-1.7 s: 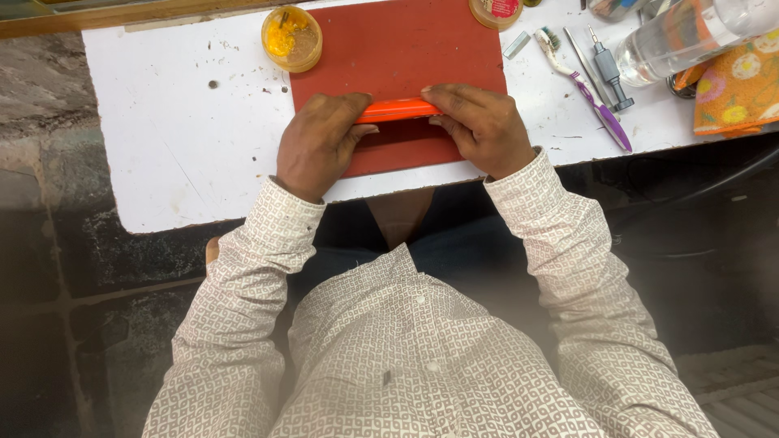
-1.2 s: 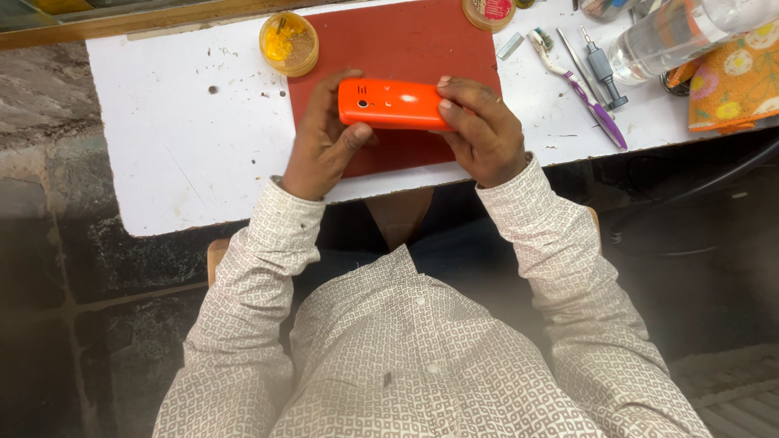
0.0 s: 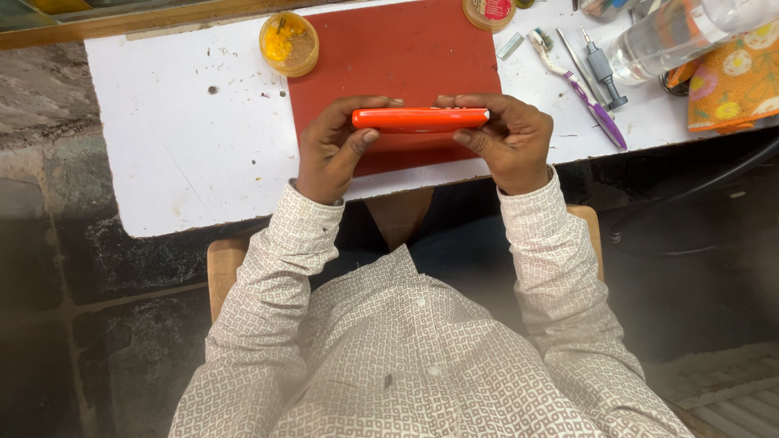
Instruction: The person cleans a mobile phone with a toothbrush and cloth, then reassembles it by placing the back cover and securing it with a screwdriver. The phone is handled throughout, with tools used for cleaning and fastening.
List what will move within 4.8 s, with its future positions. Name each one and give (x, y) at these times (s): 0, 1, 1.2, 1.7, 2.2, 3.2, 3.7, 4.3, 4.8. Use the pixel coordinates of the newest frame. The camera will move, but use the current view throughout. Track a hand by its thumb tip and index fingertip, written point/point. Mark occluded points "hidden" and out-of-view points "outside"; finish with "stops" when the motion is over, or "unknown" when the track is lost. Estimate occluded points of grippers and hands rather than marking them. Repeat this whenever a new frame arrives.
orange mobile phone: (420, 118) (422, 130) (424, 138) (432, 151) (419, 143) (410, 158) (416, 144) (430, 124) (440, 145)
left hand: (380, 130)/(383, 100) (411, 137)/(412, 115) (410, 148)/(410, 123) (417, 156)/(417, 138) (419, 166)/(419, 151) (401, 159)/(394, 146) (384, 140)/(380, 126) (387, 138)/(382, 117) (418, 147)/(416, 112)
right hand: (453, 132)/(460, 98) (422, 144)/(434, 113) (421, 143)/(429, 110) (420, 157)/(430, 128) (422, 165)/(431, 152) (407, 157)/(412, 133) (408, 148)/(416, 110) (438, 132)/(453, 97) (446, 146)/(457, 114)

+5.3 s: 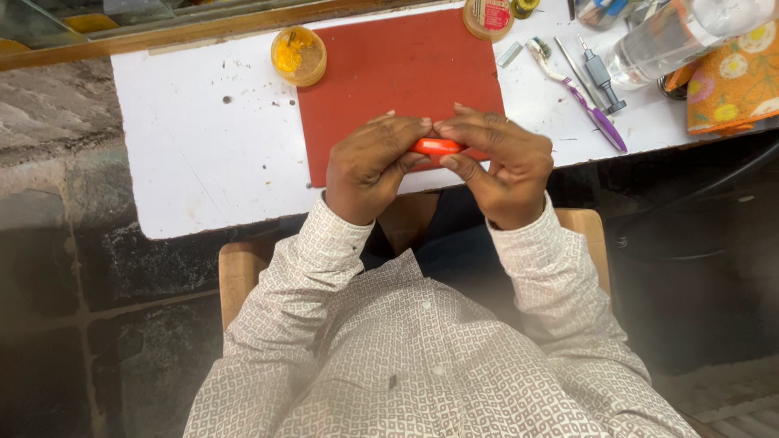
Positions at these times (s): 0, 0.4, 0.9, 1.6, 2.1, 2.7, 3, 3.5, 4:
orange mobile phone: (436, 146) (411, 120) (410, 106) (427, 108) (427, 108) (427, 108) (427, 108) (421, 108) (404, 99)
small jar of yellow paste: (298, 56) (298, 56) (298, 56) (317, 50) (342, 61) (345, 87) (353, 97) (524, 93) (529, 92)
round jar lid with red label: (488, 17) (488, 17) (488, 17) (488, 17) (421, 43) (356, 68) (366, 80) (534, 84) (533, 87)
purple and white toothbrush: (579, 96) (579, 96) (579, 96) (579, 96) (579, 96) (579, 96) (579, 96) (579, 96) (599, 100)
left hand: (427, 155)/(427, 125) (402, 134)/(398, 103) (328, 98)/(267, 53) (348, 70)/outside (368, 87)/(308, 12) (367, 106)/(338, 49) (378, 117)/(347, 64) (390, 137)/(385, 82) (373, 131)/(367, 89)
right hand: (440, 159)/(447, 130) (425, 144)/(430, 107) (421, 119)/(417, 105) (477, 52)/(492, 23) unknown

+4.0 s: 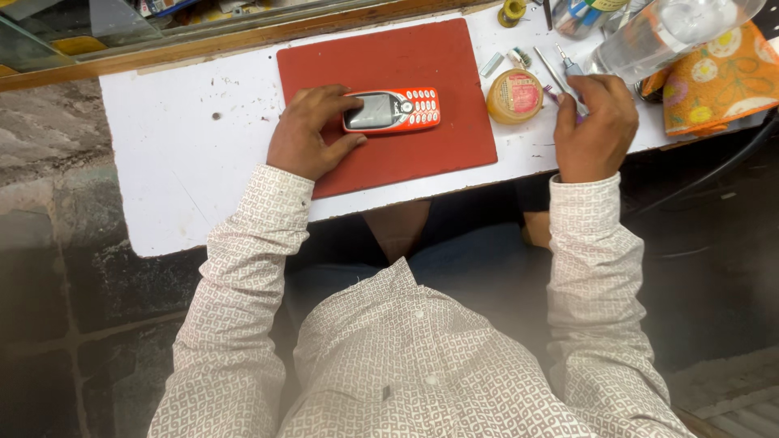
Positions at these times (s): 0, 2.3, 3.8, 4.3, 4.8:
metal tweezers: (551, 73) (551, 73) (551, 73) (556, 108) hidden
right hand: (564, 102)/(568, 88) (593, 46)/(609, 29) (626, 9)/outside (524, 188)/(538, 150) unknown

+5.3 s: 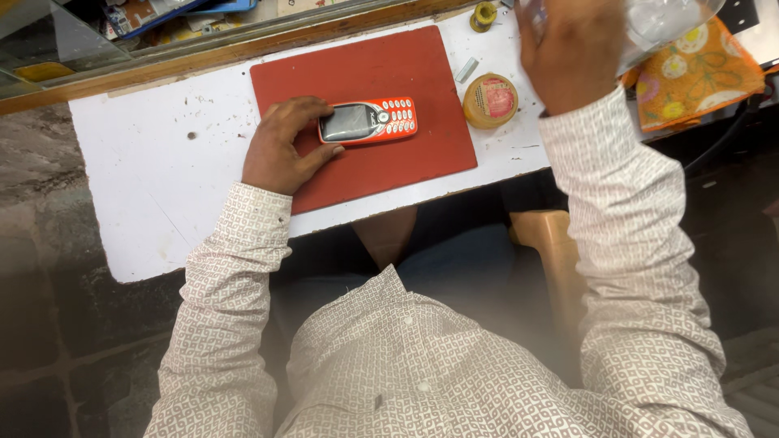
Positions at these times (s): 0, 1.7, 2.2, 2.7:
right hand: (495, 56)/(514, 12) (501, 31)/(508, 26) unknown

